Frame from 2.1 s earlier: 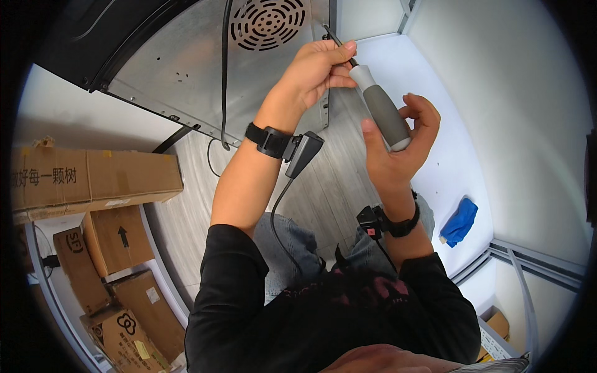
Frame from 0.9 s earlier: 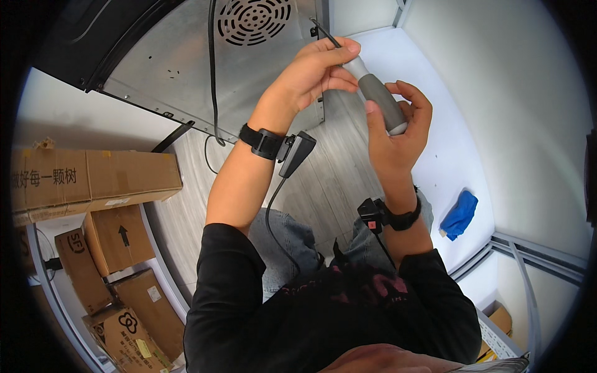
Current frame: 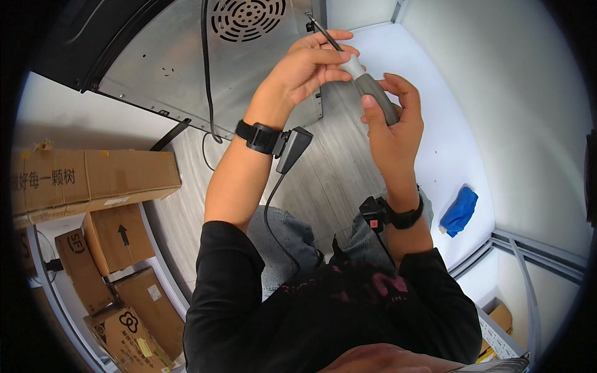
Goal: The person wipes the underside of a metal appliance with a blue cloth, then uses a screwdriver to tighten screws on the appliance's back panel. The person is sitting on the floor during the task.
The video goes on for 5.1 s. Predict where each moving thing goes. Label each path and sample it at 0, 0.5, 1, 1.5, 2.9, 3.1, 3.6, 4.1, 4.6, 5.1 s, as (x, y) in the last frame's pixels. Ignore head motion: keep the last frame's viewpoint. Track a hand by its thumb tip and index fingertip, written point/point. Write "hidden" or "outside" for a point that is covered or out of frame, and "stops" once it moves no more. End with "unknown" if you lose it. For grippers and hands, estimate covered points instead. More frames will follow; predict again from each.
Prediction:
gray-handled screwdriver: (359, 76) (363, 77) (390, 85) (432, 150) (424, 127) (384, 149) (332, 233) (223, 218) (196, 197) (178, 201)
small metal screw: (307, 13) (308, 14) (319, 27) (389, 117) hidden hidden hidden hidden hidden hidden
left hand: (342, 49)/(351, 39) (303, 22)/(324, 20) (317, 25)/(329, 26) (387, 109)/(389, 110) (350, 127)/(356, 120) (286, 133)/(316, 125) (262, 151)/(286, 163) (167, 100)/(194, 85) (147, 80)/(173, 68) (148, 87)/(173, 97)
right hand: (366, 101)/(384, 82) (370, 102)/(381, 89) (405, 105)/(413, 93) (442, 157)/(443, 153) (444, 137)/(443, 126) (416, 166)/(415, 148) (346, 262)/(352, 249) (237, 275)/(224, 265) (207, 265)/(193, 254) (195, 265)/(160, 266)

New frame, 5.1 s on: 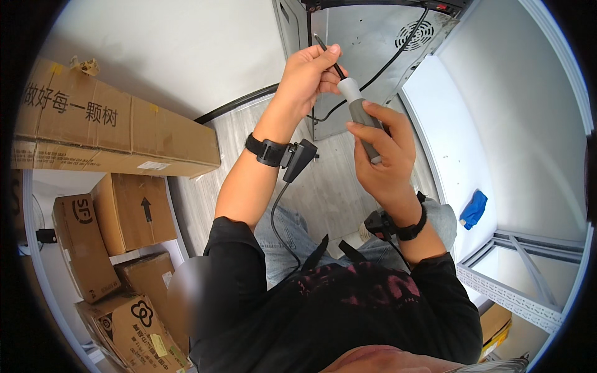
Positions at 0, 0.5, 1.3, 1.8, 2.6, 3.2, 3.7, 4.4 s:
gray-handled screwdriver: (354, 98) (361, 93) (359, 96) (356, 97) (360, 97) (359, 98) (364, 98) (368, 97)
left hand: (335, 46)/(340, 57) (351, 60)/(351, 78) (365, 70)/(362, 88) (358, 73)/(355, 91) (365, 75)/(359, 94) (363, 73)/(363, 92) (365, 72)/(366, 88) (364, 66)/(367, 83)
right hand: (354, 136)/(359, 117) (365, 133)/(385, 107) (364, 135)/(383, 111) (359, 137)/(374, 115) (365, 141)/(365, 134) (363, 140)/(369, 122) (362, 140)/(378, 111) (373, 135)/(385, 111)

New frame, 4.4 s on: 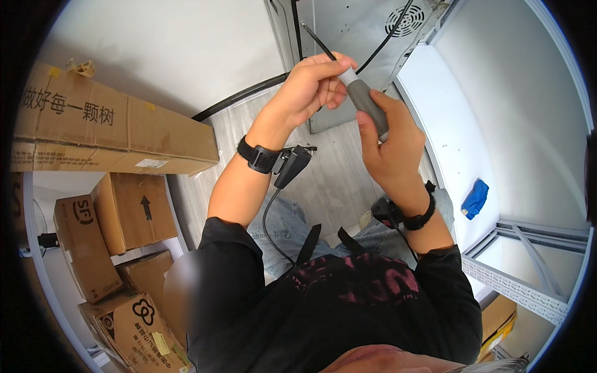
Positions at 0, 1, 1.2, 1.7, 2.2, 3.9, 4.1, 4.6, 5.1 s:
gray-handled screwdriver: (352, 81) (355, 81) (352, 80) (354, 83) (359, 84) (453, 143) (456, 153) (458, 154) (462, 112)
small metal screw: (303, 24) (305, 23) (306, 23) (306, 23) (306, 23) (423, 124) (426, 133) (431, 142) hidden
left hand: (346, 50)/(352, 68) (353, 51)/(355, 68) (353, 55)/(352, 70) (349, 60)/(343, 73) (306, 35)/(328, 33) (422, 123)/(422, 123) (427, 134)/(425, 133) (430, 143)/(432, 138) (412, 114)/(411, 108)
right hand: (359, 121)/(370, 95) (365, 117)/(372, 92) (364, 114)/(374, 84) (360, 114)/(375, 86) (372, 116)/(380, 89) (459, 151)/(461, 144) (461, 161)/(462, 157) (462, 163)/(464, 159) (471, 122)/(473, 114)

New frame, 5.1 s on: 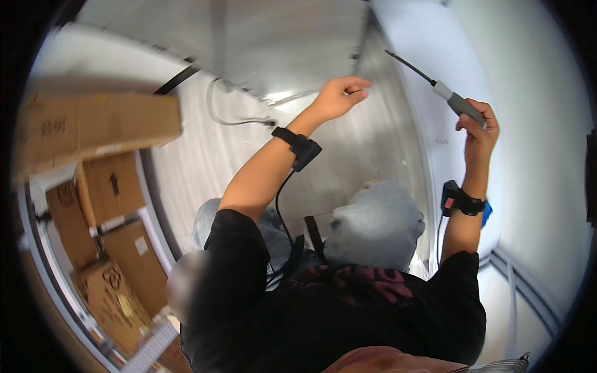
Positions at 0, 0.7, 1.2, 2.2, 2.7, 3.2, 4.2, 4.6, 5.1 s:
gray-handled screwdriver: (449, 96) (347, 119) (301, 110) (290, 101) (285, 95) (283, 100) (279, 105) (271, 109) (277, 107)
left hand: (366, 95)/(369, 86) (275, 47)/(303, 48) (257, 17)/(280, 11) (253, 8)/(271, 9) (268, 25)/(276, 38) (258, 20)/(276, 27) (270, 67)/(292, 47) (274, 72)/(294, 48) (272, 66)/(289, 50)
right hand: (462, 114)/(467, 102) (355, 164)/(376, 130) (294, 165)/(314, 118) (288, 143)/(301, 109) (285, 149)/(274, 107) (275, 152)/(301, 118) (274, 145)/(294, 108) (262, 153)/(284, 102) (260, 157)/(292, 102)

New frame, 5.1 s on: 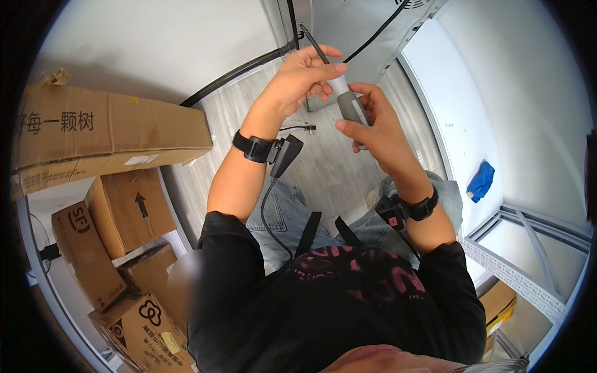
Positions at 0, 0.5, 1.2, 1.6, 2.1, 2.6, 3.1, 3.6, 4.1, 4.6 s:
gray-handled screwdriver: (343, 92) (347, 88) (347, 87) (351, 87) (357, 93) (444, 102) (478, 122) (469, 136) (469, 123) (467, 117)
small metal screw: (302, 25) (301, 25) (298, 26) (298, 25) (300, 34) (371, 67) (438, 117) (438, 131) (440, 132) hidden
left hand: (339, 67)/(341, 58) (334, 64)/(337, 54) (336, 66)/(341, 51) (301, 37)/(315, 30) (292, 33)/(309, 31) (367, 65)/(372, 64) (436, 114)/(436, 112) (438, 133)/(438, 130) (436, 133)/(436, 128) (426, 115)/(427, 109)
right hand: (343, 122)/(350, 90) (355, 117)/(365, 91) (349, 121)/(365, 93) (358, 116)/(367, 97) (363, 123)/(372, 104) (457, 118)/(460, 103) (483, 132)/(485, 127) (473, 144)/(474, 142) (474, 132)/(474, 129) (478, 124)/(475, 117)

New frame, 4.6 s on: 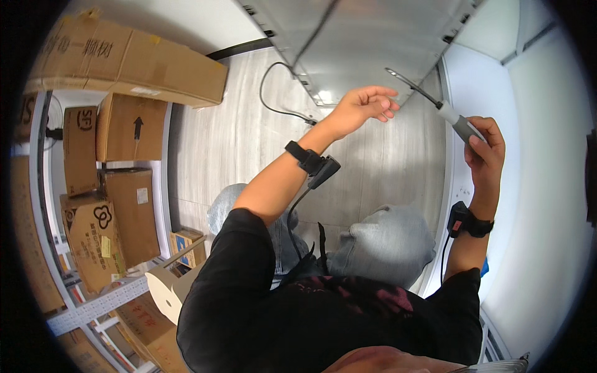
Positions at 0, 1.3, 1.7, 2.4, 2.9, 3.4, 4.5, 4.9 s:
gray-handled screwdriver: (456, 119) (270, 87) (267, 86) (259, 86) (256, 86) (256, 85) (261, 90) (258, 93)
left hand: (387, 100)/(397, 97) (270, 30)/(283, 27) (267, 29)/(281, 27) (268, 34)/(279, 40) (265, 36)/(278, 40) (262, 39)/(278, 46) (265, 66)/(283, 62) (266, 71)/(283, 62)
right hand: (473, 135)/(471, 124) (253, 99)/(266, 93) (254, 100)/(261, 93) (241, 113)/(253, 82) (234, 118)/(257, 94) (230, 121)/(260, 97) (248, 123)/(275, 91) (233, 121)/(270, 91)

